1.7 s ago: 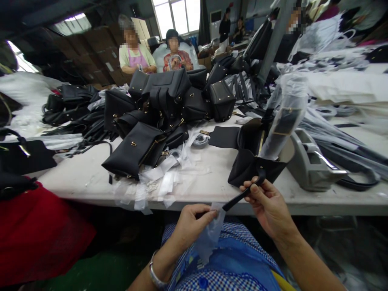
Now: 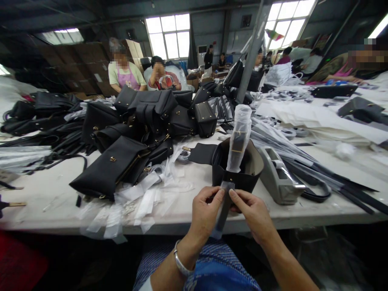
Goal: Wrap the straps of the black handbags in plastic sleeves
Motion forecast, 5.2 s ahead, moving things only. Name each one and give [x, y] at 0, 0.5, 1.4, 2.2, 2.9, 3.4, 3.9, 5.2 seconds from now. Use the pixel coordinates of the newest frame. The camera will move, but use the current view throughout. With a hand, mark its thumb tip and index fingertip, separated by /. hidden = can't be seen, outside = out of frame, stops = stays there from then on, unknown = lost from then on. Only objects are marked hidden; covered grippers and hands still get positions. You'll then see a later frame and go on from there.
black handbag with wrapped handle: [236, 168] [232, 167] [229, 172] [233, 175] [232, 174] [232, 173] [231, 174] [228, 174]
clear plastic sleeve: [222, 209] [222, 202] [223, 199] [225, 199] [224, 198] [225, 200] [224, 203] [225, 205]
left hand: [223, 191]/[225, 190] [223, 196]/[222, 196] [224, 222]/[232, 209] [224, 208]/[226, 211] [223, 207]/[227, 209] [224, 209]/[227, 202] [221, 205]/[227, 217] [223, 206]/[226, 225]
right hand: [228, 192]/[223, 192] [225, 189]/[224, 196] [223, 189]/[223, 201] [292, 175]/[291, 174] [300, 198]/[301, 198] [237, 203]/[235, 209] [227, 203]/[223, 205] [219, 201]/[213, 209]

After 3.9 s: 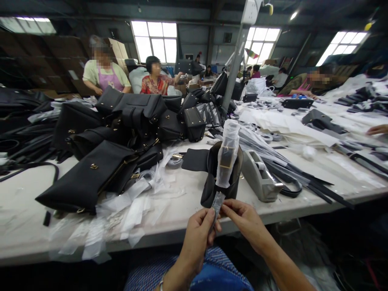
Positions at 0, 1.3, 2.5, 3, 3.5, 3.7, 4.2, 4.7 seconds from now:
black handbag with wrapped handle: [222, 176] [219, 177] [305, 105] hidden hidden hidden hidden hidden
coiled strap in plastic: [175, 161] [175, 161] [175, 161] [175, 161] [171, 160] [186, 165] [208, 180] [189, 180]
coiled strap in plastic: [144, 183] [144, 183] [144, 183] [144, 183] [144, 183] [144, 183] [148, 176] [138, 160]
right hand: [219, 205]/[215, 207] [213, 203]/[207, 212] [325, 3]/[301, 31] [243, 120]/[240, 119] [172, 167]/[173, 164] [180, 167]/[189, 168] [211, 171]/[208, 180] [193, 173]/[185, 177]

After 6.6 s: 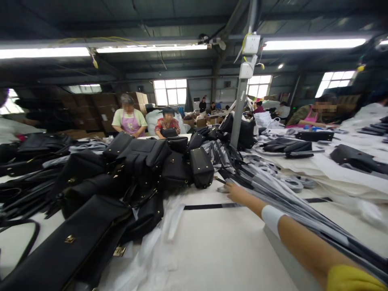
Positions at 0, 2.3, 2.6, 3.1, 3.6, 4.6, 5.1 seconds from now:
black handbag with gold clasp: [201, 167] [206, 162] [213, 167] outside outside outside outside
right hand: [224, 194]/[223, 189] [203, 152]/[206, 150] [231, 165]/[232, 156] outside outside outside [328, 231]/[329, 228]

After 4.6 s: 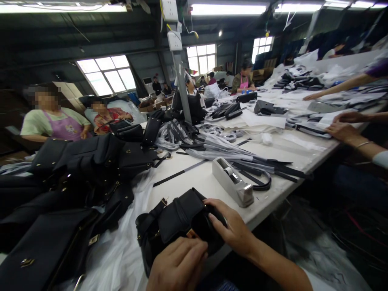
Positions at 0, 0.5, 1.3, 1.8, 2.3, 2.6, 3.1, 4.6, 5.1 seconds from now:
black handbag with gold clasp: [180, 229] [183, 231] [185, 229] [189, 227] stops
long black strap in plastic sleeve: hidden hidden [238, 148] [171, 179] [163, 195] [166, 199] [176, 214] hidden hidden
left hand: [205, 257]/[211, 250] [211, 264]/[208, 258] [207, 264]/[208, 258] [171, 188]/[174, 170] [135, 201]/[132, 219] [129, 206]/[125, 224] [161, 222]/[157, 233] unknown
right hand: [210, 218]/[204, 205] [243, 158]/[244, 156] [240, 151]/[242, 148] [179, 179]/[177, 176] [201, 185]/[202, 184] [211, 185]/[208, 185] [203, 208]/[200, 203] unknown

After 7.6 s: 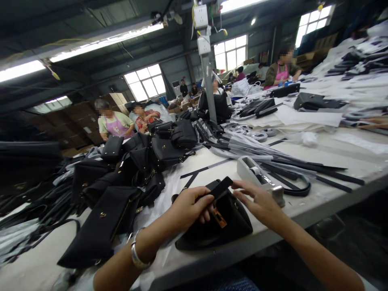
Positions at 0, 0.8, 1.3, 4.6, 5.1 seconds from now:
long black strap in plastic sleeve: [217, 192] [211, 207] [216, 208] hidden hidden
left hand: [217, 198]/[218, 207] [207, 200]/[208, 207] [216, 204]/[208, 214] unknown
right hand: [235, 191]/[229, 185] [223, 208]/[224, 202] [222, 211]/[221, 204] unknown

